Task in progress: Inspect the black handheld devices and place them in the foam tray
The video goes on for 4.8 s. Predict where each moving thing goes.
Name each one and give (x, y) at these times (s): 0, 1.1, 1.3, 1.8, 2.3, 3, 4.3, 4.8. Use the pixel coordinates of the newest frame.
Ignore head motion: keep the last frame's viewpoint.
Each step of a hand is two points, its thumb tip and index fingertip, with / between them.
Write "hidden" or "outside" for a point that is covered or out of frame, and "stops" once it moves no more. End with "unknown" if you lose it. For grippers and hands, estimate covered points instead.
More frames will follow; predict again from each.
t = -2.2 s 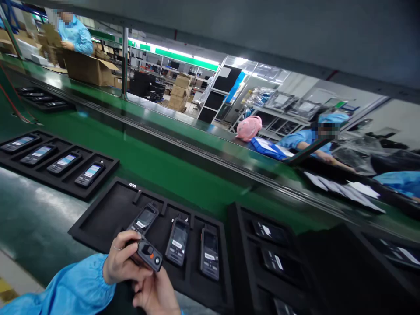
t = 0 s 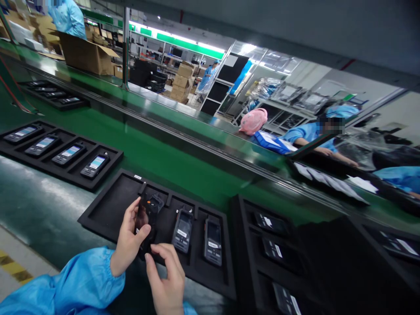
black handheld device: (146, 222) (146, 221) (143, 225) (146, 220) (156, 232) (158, 244) (152, 254) (160, 234)
left hand: (148, 219)/(137, 200) (149, 223)/(136, 202) (149, 226)/(135, 204) (148, 217)/(140, 199) (167, 250)/(153, 200) (171, 274)/(152, 203) (164, 303)/(136, 216) (167, 239)/(157, 199)
right hand: (151, 253)/(148, 251) (155, 244)/(150, 257) (153, 242)/(150, 257) (147, 250)/(149, 243) (156, 270)/(151, 268) (154, 298)/(152, 291) (158, 293)/(156, 302) (153, 270)/(158, 234)

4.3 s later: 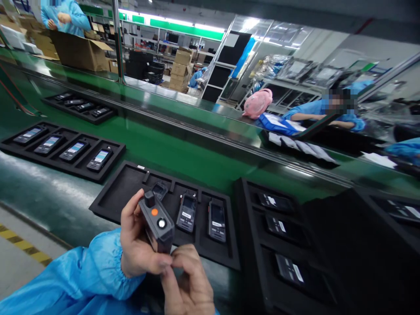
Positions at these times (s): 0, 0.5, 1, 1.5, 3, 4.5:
black handheld device: (156, 226) (165, 210) (171, 202) (171, 204) (175, 209) (139, 186)
left hand: (167, 259)/(138, 193) (170, 213)/(159, 182) (168, 220)/(170, 185) (166, 219)/(164, 192) (170, 230)/(169, 190) (141, 194)/(137, 173)
right hand: (164, 258)/(163, 266) (160, 242)/(163, 214) (166, 229)/(171, 206) (162, 228)/(171, 206) (161, 236)/(165, 208) (161, 220)/(161, 211)

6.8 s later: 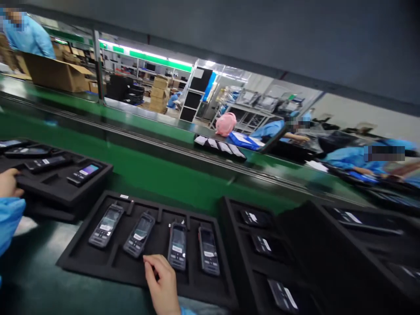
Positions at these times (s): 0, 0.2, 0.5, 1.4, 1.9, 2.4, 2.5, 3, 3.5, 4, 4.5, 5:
black handheld device: (139, 234) (139, 234) (139, 234) (148, 248) (149, 252) (145, 250) (146, 249) (148, 247) stops
right hand: (149, 262)/(139, 259) (149, 262)/(139, 259) (149, 263)/(138, 262) (145, 274)/(146, 266) (157, 265)/(149, 262) (141, 277)/(150, 238) (140, 280)/(148, 239) (142, 277)/(150, 240) (143, 275)/(150, 238) (144, 277)/(150, 239) (141, 284)/(150, 238) (140, 281)/(149, 238)

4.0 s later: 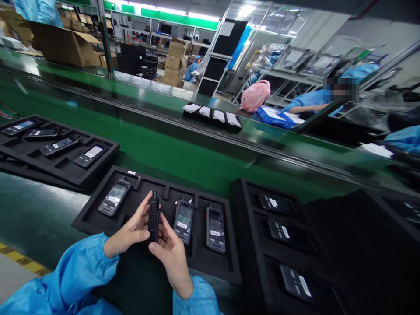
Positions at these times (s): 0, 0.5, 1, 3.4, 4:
black handheld device: (154, 220) (153, 220) (153, 222) (151, 230) (154, 227)
left hand: (145, 231)/(150, 192) (147, 232)/(150, 193) (153, 235)/(152, 195) (151, 242)/(144, 198) (145, 232)/(146, 195)
right hand: (146, 245)/(155, 213) (143, 251)/(156, 212) (143, 248)/(155, 212) (139, 269)/(153, 216) (140, 261)/(155, 212)

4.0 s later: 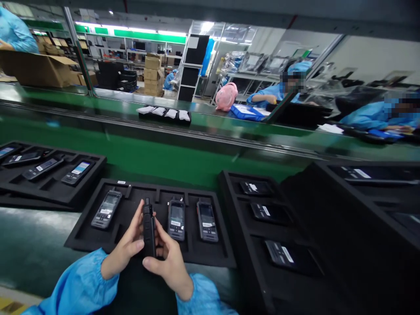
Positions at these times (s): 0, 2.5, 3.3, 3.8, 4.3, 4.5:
black handheld device: (149, 232) hidden (141, 202) stops
black handheld device: (176, 219) hidden hidden (152, 224) stops

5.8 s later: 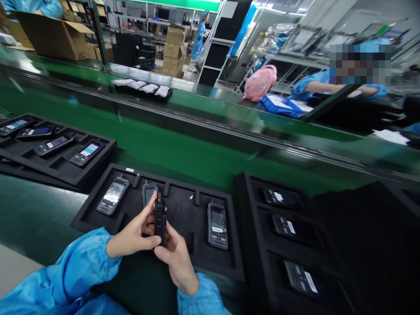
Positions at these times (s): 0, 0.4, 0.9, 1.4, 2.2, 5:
black handheld device: (159, 222) (159, 224) (159, 223) (162, 224) (159, 225) (179, 262)
left hand: (160, 238)/(153, 191) (157, 242)/(153, 192) (157, 240)/(154, 195) (154, 232)/(155, 193) (156, 239)/(154, 199) (174, 263)/(183, 259)
right hand: (151, 250)/(154, 213) (150, 254)/(156, 211) (149, 250)/(158, 211) (156, 246)/(155, 214) (148, 252)/(153, 215) outside

